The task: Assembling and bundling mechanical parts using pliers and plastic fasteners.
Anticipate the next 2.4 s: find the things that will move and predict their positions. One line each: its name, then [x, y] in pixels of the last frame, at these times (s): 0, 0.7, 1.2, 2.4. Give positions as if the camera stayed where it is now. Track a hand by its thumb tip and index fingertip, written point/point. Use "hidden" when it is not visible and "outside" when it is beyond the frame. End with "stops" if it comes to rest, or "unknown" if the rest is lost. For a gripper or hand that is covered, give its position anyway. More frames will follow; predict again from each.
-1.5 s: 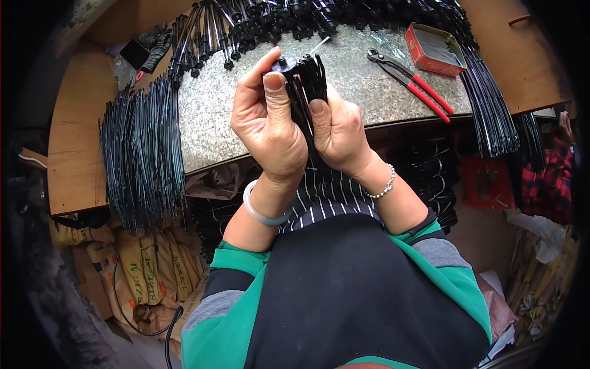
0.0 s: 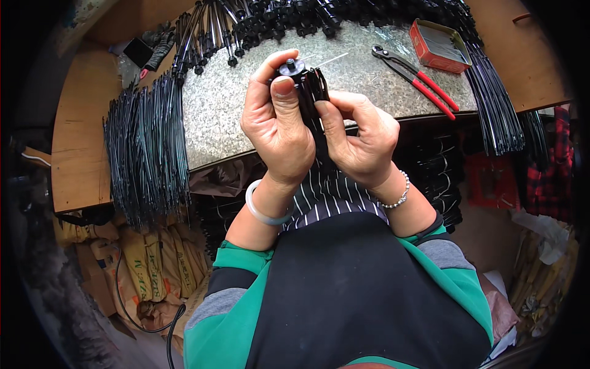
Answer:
black umbrella rib bundle with hub and tie wire: [308, 97] [304, 102] [288, 105] [260, 106]
red-handled pliers: [414, 77] [414, 77] [414, 77] [366, 112]
left hand: [287, 81]/[292, 57] [263, 79]/[293, 56] [331, 94]/[327, 61] [285, 89]/[290, 80]
right hand: [321, 105]/[326, 95] [319, 101]/[320, 94] [311, 146]/[313, 113] [398, 159]/[404, 140]

